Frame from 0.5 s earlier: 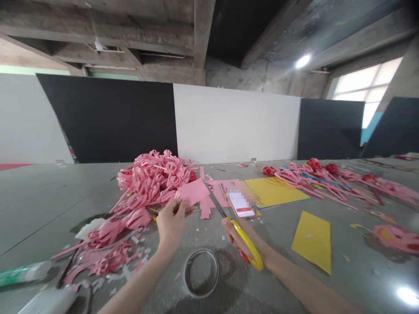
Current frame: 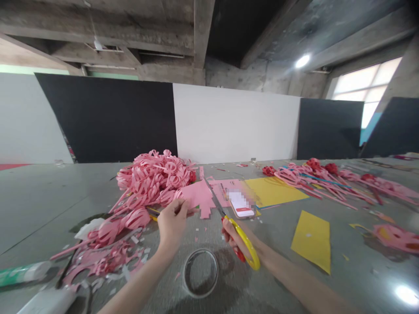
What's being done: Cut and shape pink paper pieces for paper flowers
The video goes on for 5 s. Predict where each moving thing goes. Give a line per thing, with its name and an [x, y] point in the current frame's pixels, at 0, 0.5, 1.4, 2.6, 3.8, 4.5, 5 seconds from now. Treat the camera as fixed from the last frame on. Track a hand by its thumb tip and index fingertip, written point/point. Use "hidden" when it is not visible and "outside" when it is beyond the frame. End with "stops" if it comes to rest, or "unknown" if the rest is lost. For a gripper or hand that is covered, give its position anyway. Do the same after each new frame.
red and yellow scissors: [230, 223] [235, 221] [243, 222] [214, 213] [218, 213] [218, 213] [213, 212]
coil of silver wire: [200, 273] [200, 273] [200, 273] [200, 273] [202, 258] [181, 224] [182, 222]
pink paper offcut with holes: [210, 183] [202, 230] [202, 230] hidden hidden hidden hidden
small pink paper petal piece: hidden hidden hidden [182, 212] [182, 212] [163, 185] [171, 187]
right hand: [223, 221]/[227, 239] [227, 214]/[234, 237] [236, 218]/[246, 225] [214, 216]/[217, 210] [208, 281]/[208, 279] [189, 223]/[191, 217] [214, 211]/[219, 207]

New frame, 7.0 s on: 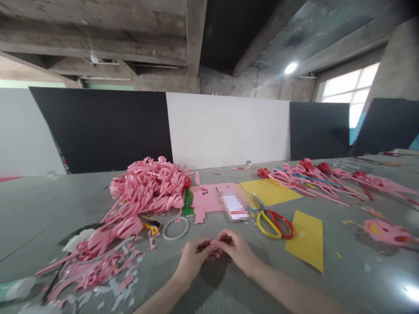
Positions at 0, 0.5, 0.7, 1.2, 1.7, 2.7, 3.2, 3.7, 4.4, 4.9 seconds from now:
yellow and black utility knife: [151, 227] [151, 227] [151, 227] [151, 227] [151, 227] hidden hidden [199, 195] [201, 201] [199, 199]
small pink paper petal piece: [215, 247] [216, 243] [216, 244] [215, 244] [215, 243] hidden hidden [218, 253] [219, 255] [219, 257]
right hand: [216, 241]/[219, 243] [219, 241]/[222, 241] [218, 242]/[221, 242] [217, 247]/[216, 244] [217, 244]/[216, 245] [145, 224]/[149, 220] unknown

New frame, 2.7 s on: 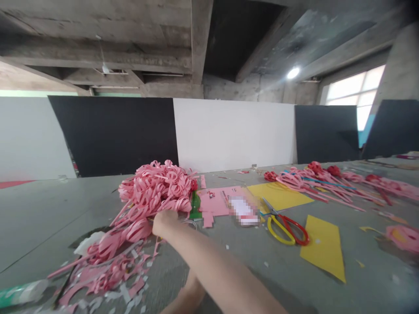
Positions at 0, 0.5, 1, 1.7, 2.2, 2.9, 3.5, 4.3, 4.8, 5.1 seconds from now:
small pink paper petal piece: hidden hidden [229, 259] [230, 261] [231, 264] [226, 248] stops

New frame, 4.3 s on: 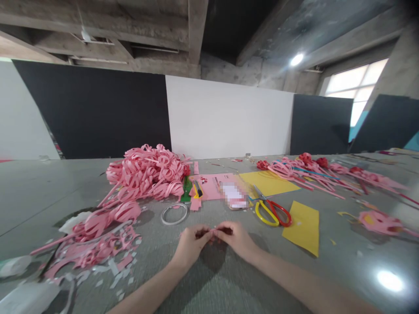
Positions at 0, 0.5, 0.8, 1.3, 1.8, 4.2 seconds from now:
red and yellow scissors: [268, 207] [268, 207] [268, 207] [268, 207] [268, 207] [264, 188]
left hand: [214, 231]/[215, 238] [214, 229]/[215, 239] [213, 228]/[213, 236] [214, 229]/[212, 240] [213, 227]/[213, 232] [212, 229]/[208, 233]
right hand: [214, 231]/[213, 236] [214, 229]/[215, 235] [215, 228]/[215, 236] [216, 228]/[217, 236] [214, 230]/[215, 235] [256, 183]/[251, 189]

